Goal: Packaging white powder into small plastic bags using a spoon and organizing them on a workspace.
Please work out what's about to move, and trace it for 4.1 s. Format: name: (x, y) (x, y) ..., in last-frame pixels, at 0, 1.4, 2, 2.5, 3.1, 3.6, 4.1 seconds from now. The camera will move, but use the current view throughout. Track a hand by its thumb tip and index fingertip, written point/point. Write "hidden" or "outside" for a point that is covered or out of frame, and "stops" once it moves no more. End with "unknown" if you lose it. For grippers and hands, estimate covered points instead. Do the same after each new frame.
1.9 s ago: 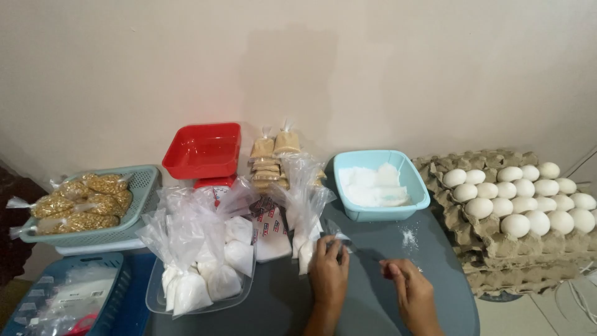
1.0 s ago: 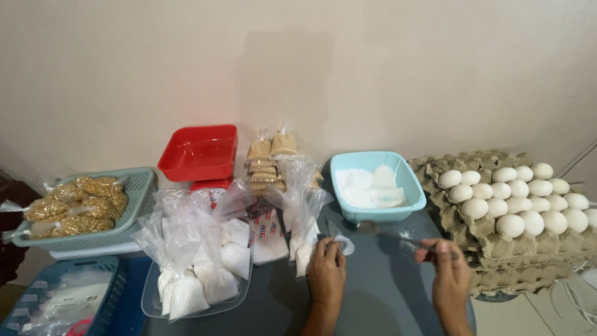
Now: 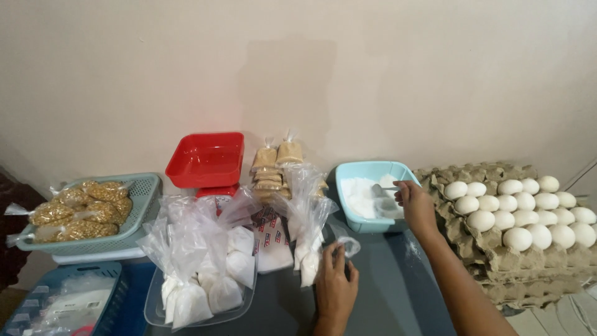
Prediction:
metal spoon: (389, 189) (381, 205) (394, 208) (402, 220) (385, 243) (361, 247) (407, 210)
right hand: (403, 183)/(394, 185) (402, 198)/(388, 201) (429, 206)/(413, 207) (451, 218)/(431, 219) (425, 234)/(407, 238) (371, 252)/(363, 252) (446, 210)/(427, 211)

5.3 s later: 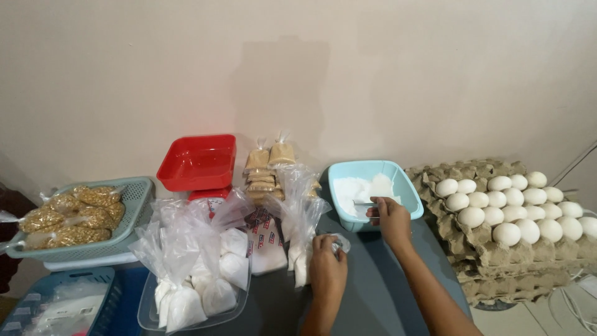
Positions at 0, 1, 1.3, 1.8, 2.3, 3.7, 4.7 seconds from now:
metal spoon: (368, 204) (388, 210) (391, 214) (377, 237) (369, 238) (389, 213) (380, 210)
right hand: (382, 199)/(371, 201) (428, 210)/(410, 209) (437, 210)/(416, 212) (417, 226)/(399, 231) (401, 221)/(386, 233) (412, 201)/(398, 211) (414, 209)/(400, 208)

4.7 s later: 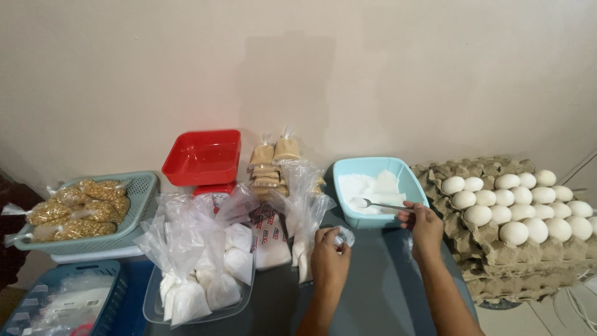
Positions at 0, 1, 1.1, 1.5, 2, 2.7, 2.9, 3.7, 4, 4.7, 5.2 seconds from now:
metal spoon: (384, 205) (384, 231) (383, 232) (367, 234) (366, 235) (376, 207) (376, 206) (395, 212) (397, 213) (389, 226) (377, 233)
right hand: (419, 205)/(404, 203) (427, 222)/(407, 224) (423, 222)/(405, 225) (389, 225)/(377, 231) (396, 233)/(384, 233) (398, 199)/(385, 204) (396, 199)/(383, 203) (429, 212)/(415, 211) (432, 212)/(417, 211) (432, 217)/(412, 220) (414, 218)/(398, 226)

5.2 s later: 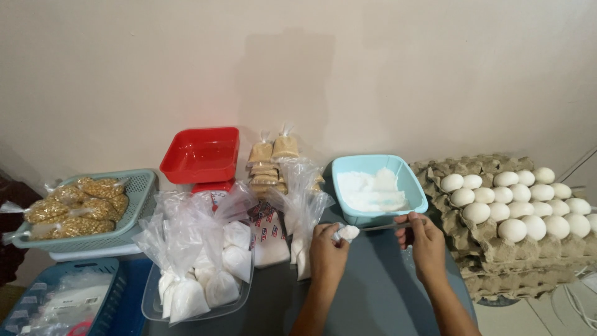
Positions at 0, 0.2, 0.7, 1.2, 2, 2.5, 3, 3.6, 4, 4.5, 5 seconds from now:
metal spoon: (377, 228) (370, 226) (348, 231) (402, 205) (379, 206) (385, 208) (390, 211) (374, 228) (348, 233) (416, 195) (390, 207)
right hand: (414, 213)/(397, 222) (402, 209)/(387, 221) (353, 231)/(353, 236) (433, 192)/(417, 201) (406, 199)/(392, 203) (420, 208)/(405, 206) (435, 209)/(417, 209) (411, 213)/(395, 221) (358, 231)/(355, 239) (435, 189)/(424, 192) (408, 197)/(395, 208)

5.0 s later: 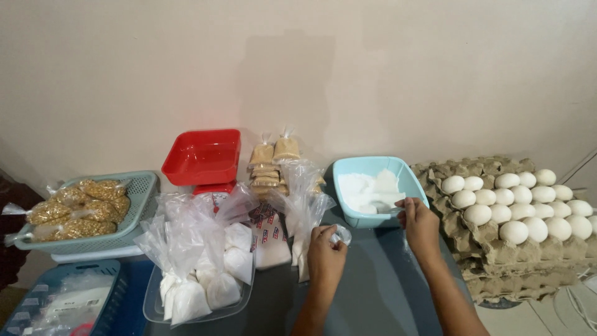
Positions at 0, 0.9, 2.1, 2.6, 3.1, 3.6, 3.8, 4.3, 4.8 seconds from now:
metal spoon: (392, 207) (388, 207) (381, 227) (362, 230) (360, 228) (394, 209) (378, 209) (376, 207) (387, 209)
right hand: (410, 198)/(397, 208) (424, 203)/(407, 205) (419, 215)/(401, 221) (382, 213)/(371, 227) (382, 223)/(371, 229) (415, 201)/(401, 206) (399, 202)/(386, 206) (399, 201)/(384, 204) (424, 209)/(407, 208)

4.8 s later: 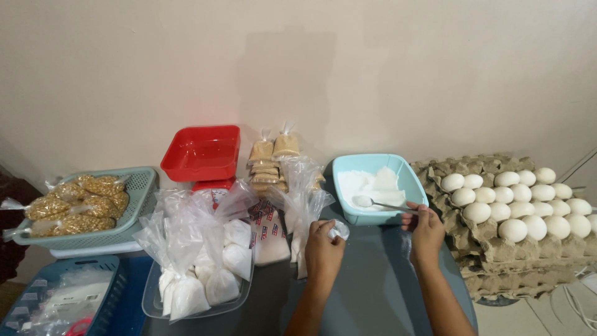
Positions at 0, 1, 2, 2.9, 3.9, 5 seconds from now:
metal spoon: (387, 205) (387, 217) (347, 231) (379, 207) (387, 206) (372, 221)
right hand: (424, 205)/(408, 204) (430, 211)/(408, 215) (359, 231)/(356, 235) (402, 201)/(388, 207) (421, 203)/(405, 203) (405, 207)/(387, 215)

